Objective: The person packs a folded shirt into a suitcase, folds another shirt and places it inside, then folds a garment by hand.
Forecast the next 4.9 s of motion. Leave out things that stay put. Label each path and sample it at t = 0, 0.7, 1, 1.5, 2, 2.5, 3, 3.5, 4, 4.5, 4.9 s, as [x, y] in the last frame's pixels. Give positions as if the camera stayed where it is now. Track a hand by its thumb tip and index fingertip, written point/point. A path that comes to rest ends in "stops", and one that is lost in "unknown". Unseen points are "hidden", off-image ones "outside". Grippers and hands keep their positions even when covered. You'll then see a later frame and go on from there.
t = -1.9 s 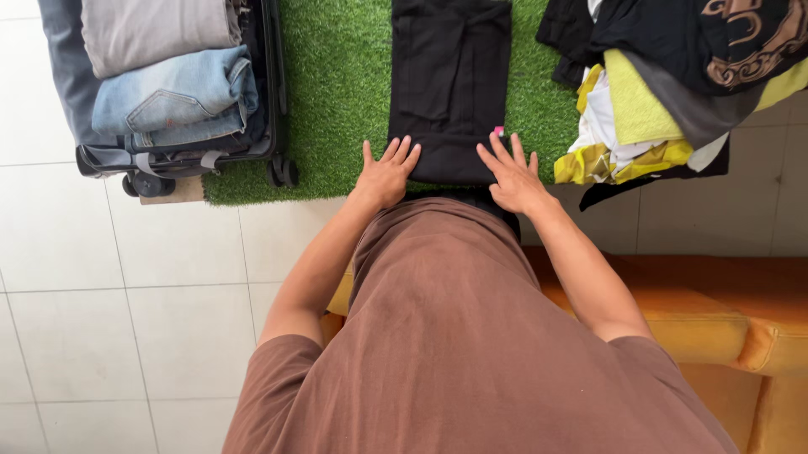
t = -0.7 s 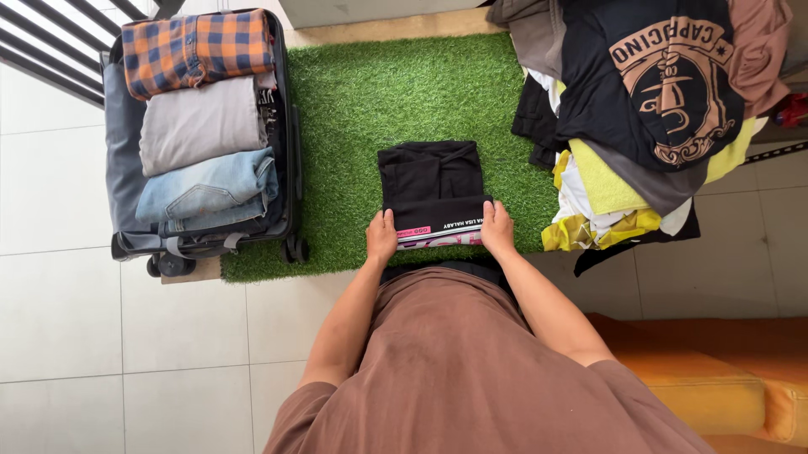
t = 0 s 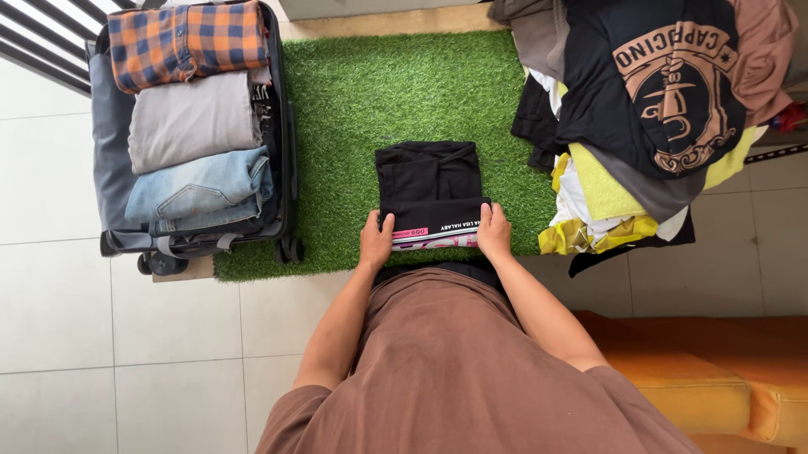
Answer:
black shirt with pink print: [431, 195] [433, 200] [431, 199] [433, 199] [432, 201] [431, 199] [432, 196] [432, 197] [432, 197] [424, 219] [433, 207]
left hand: [391, 214]/[386, 213] [389, 214]/[387, 222] [389, 213]/[384, 219] [389, 220]/[384, 215] [386, 217]/[385, 216] [415, 228]/[397, 198] [431, 265]/[439, 218] [430, 265]/[432, 208] [415, 244]/[434, 206] [401, 239]/[406, 233] [396, 193]/[387, 189]
right hand: [485, 204]/[486, 211] [488, 205]/[488, 215] [487, 205]/[487, 216] [488, 207]/[488, 217] [488, 208]/[488, 220] [463, 224]/[473, 204] [446, 261]/[435, 214] [445, 261]/[441, 207] [462, 248]/[440, 208] [459, 243]/[452, 224] [472, 183]/[475, 180]

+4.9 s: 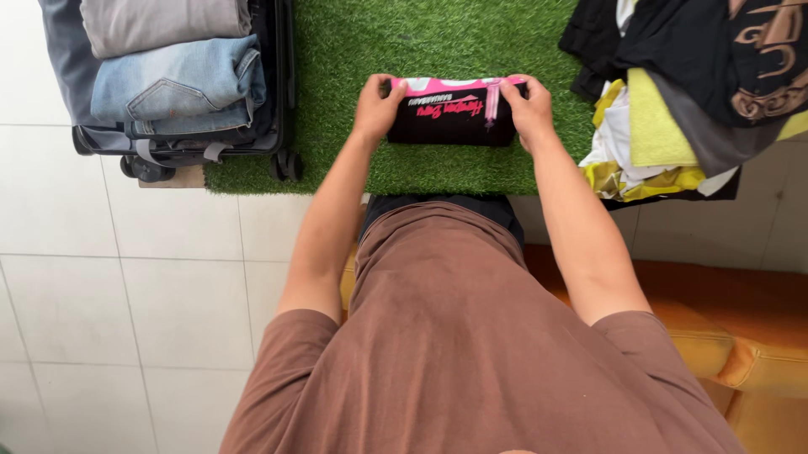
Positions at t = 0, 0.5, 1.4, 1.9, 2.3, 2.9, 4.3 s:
black shirt with pink print: [452, 111] [453, 120] [456, 111] [456, 113] [459, 119] [458, 115] [470, 139]
left hand: [409, 90]/[399, 85] [394, 88]/[395, 100] [455, 113]/[454, 81] [447, 105]/[431, 72] [398, 93]/[392, 100] [392, 89]/[384, 94] [412, 136]/[405, 127]
right hand: [503, 84]/[506, 80] [520, 86]/[515, 100] [461, 116]/[463, 87] [463, 114]/[473, 82] [518, 98]/[522, 105] [519, 94]/[527, 102] [528, 131]/[515, 121]

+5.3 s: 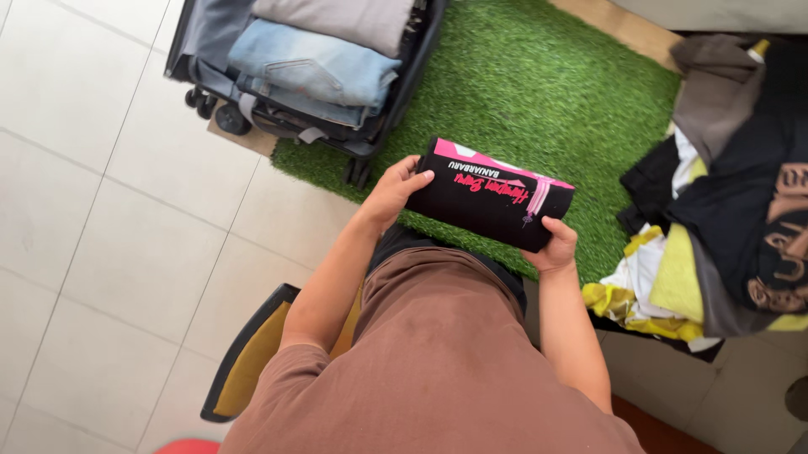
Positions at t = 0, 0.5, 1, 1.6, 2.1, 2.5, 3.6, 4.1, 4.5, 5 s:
black shirt with pink print: [490, 194] [402, 106] [310, 54] [297, 40] [301, 32] [305, 37] stops
left hand: [430, 172]/[436, 164] [330, 92]/[337, 74] [247, 23]/[243, 11] [248, 20]/outside [253, 9]/outside [263, 13]/outside [325, 48]/[306, 2] [319, 45]/[310, 12] [320, 43]/[319, 4] [321, 46]/[316, 9]
right hand: [546, 220]/[526, 186] [477, 122]/[447, 100] [358, 74]/[378, 58] [342, 66]/[376, 38] [345, 59]/[388, 32] [347, 63]/[389, 37] [318, 98]/[329, 35] [304, 88]/[323, 6] [301, 79]/[323, 11] [312, 90]/[321, 24]

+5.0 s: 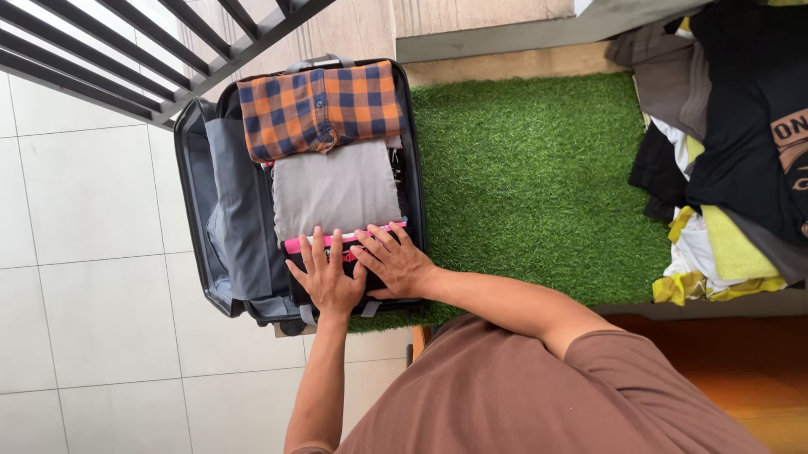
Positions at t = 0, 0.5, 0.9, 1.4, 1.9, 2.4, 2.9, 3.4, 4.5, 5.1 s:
black shirt with tan Cappucino logo: [757, 124] [757, 124] [757, 124] [753, 124] [729, 154] [654, 220] [643, 226] [606, 246] [590, 281] [573, 287]
left hand: [359, 258]/[339, 232] [365, 258]/[345, 233] [390, 251]/[367, 234] [581, 255]/[578, 235] [765, 255]/[757, 208] [732, 257]/[729, 232] [664, 251]/[657, 256] [657, 329]/[637, 302] [592, 373]/[603, 371] [502, 359]/[500, 337]
right hand: [371, 295]/[355, 246] [464, 271]/[457, 244] [629, 235]/[641, 218] [792, 202]/outside [762, 266]/[762, 252] [714, 245]/[711, 213] [698, 281]/[698, 229] [651, 317]/[656, 307] [688, 294]/[694, 283] [749, 342]/[755, 329]

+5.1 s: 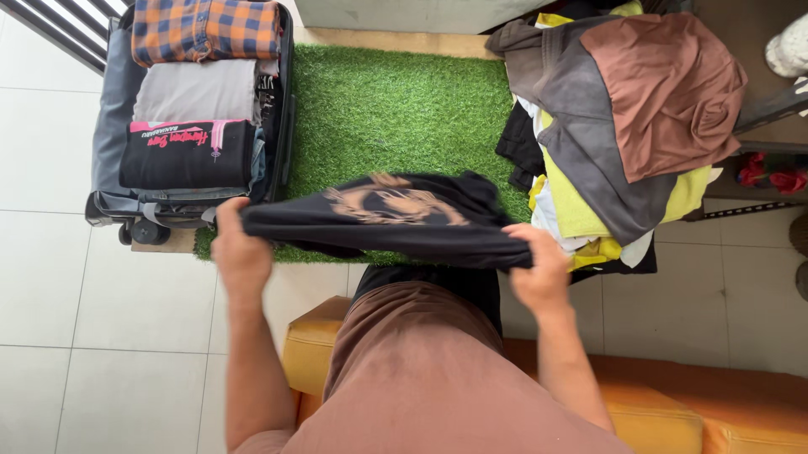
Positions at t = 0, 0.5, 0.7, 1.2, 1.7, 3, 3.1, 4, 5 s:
black shirt with tan Cappucino logo: [391, 221] [293, 217] [348, 222] [392, 226] [378, 218] [453, 196] [479, 195] [443, 220] [435, 220]
left hand: [251, 227]/[244, 197] [153, 215]/[133, 185] [237, 222]/[228, 193] [382, 262]/[370, 218] [405, 251]/[411, 236] [277, 186]/[283, 166] [293, 199]/[295, 183] [430, 279]/[442, 251] [408, 255]/[400, 254]
right hand: [521, 257]/[514, 232] [419, 295]/[423, 252] [473, 253]/[472, 238] [480, 243]/[491, 216] [417, 269]/[416, 221] [673, 174]/[648, 162] [707, 192]/[694, 166] [442, 265]/[434, 239] [443, 266]/[444, 252]

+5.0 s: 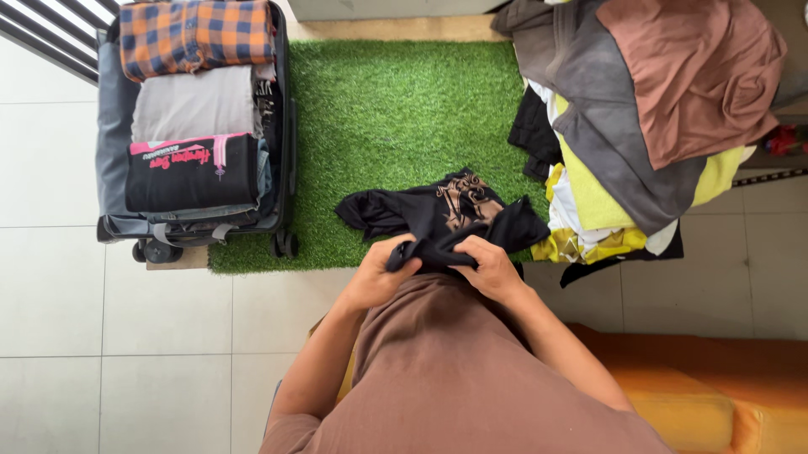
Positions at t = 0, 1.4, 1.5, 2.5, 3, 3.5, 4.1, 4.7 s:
black shirt with tan Cappucino logo: [444, 221] [450, 218] [450, 217] [385, 231] [511, 165] [468, 151] [439, 184] [456, 187]
left hand: [419, 261]/[411, 260] [406, 257]/[398, 224] [443, 278]/[443, 241] [228, 217]/[210, 215] [387, 264]/[401, 251] [467, 256]/[461, 253] [464, 274]/[473, 274] [364, 196]/[348, 187]
right hand: [455, 267]/[456, 253] [481, 254]/[475, 237] [461, 261]/[455, 245] [483, 248]/[481, 236] unknown

